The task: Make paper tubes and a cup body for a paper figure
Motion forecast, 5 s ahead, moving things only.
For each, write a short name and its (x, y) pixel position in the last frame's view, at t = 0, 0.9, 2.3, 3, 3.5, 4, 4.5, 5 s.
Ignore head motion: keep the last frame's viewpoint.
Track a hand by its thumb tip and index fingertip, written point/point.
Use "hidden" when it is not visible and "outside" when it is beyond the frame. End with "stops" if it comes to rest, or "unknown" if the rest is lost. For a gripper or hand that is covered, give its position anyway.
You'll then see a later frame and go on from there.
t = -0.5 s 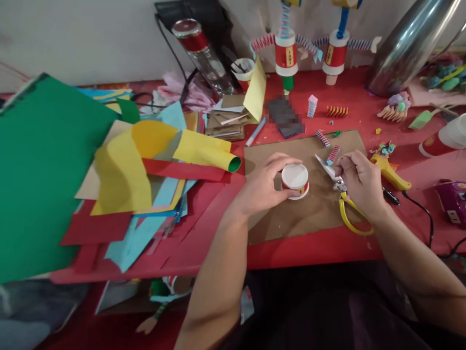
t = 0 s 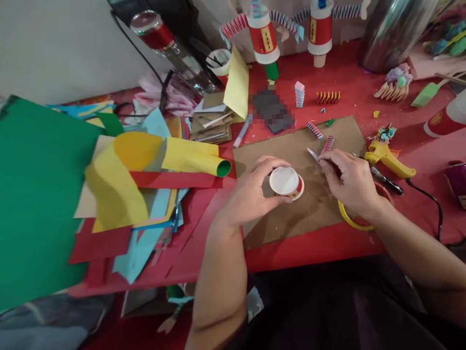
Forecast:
scissors with yellow and red handles: (335, 181) (335, 181) (348, 187) (320, 164) (319, 167) (321, 168) (324, 168) (326, 170)
brown cardboard circle: hidden hidden (279, 176) (255, 157) (259, 156) (262, 154) (261, 158) (260, 159)
red and white paper cup: (287, 184) (245, 159) stops
left hand: (290, 197)/(289, 169) (139, 150)/(175, 141) (283, 169)/(274, 170) (265, 149)/(259, 146) (270, 152)/(261, 150) (270, 152)/(263, 149) (279, 156)/(269, 159) (278, 160)/(268, 162)
right hand: (324, 163)/(317, 166) (324, 166)/(324, 177) (356, 207)/(349, 182) (319, 181)/(314, 155) (322, 178)/(312, 158) (326, 177)/(314, 161) (330, 175)/(318, 158) (331, 177)/(316, 162)

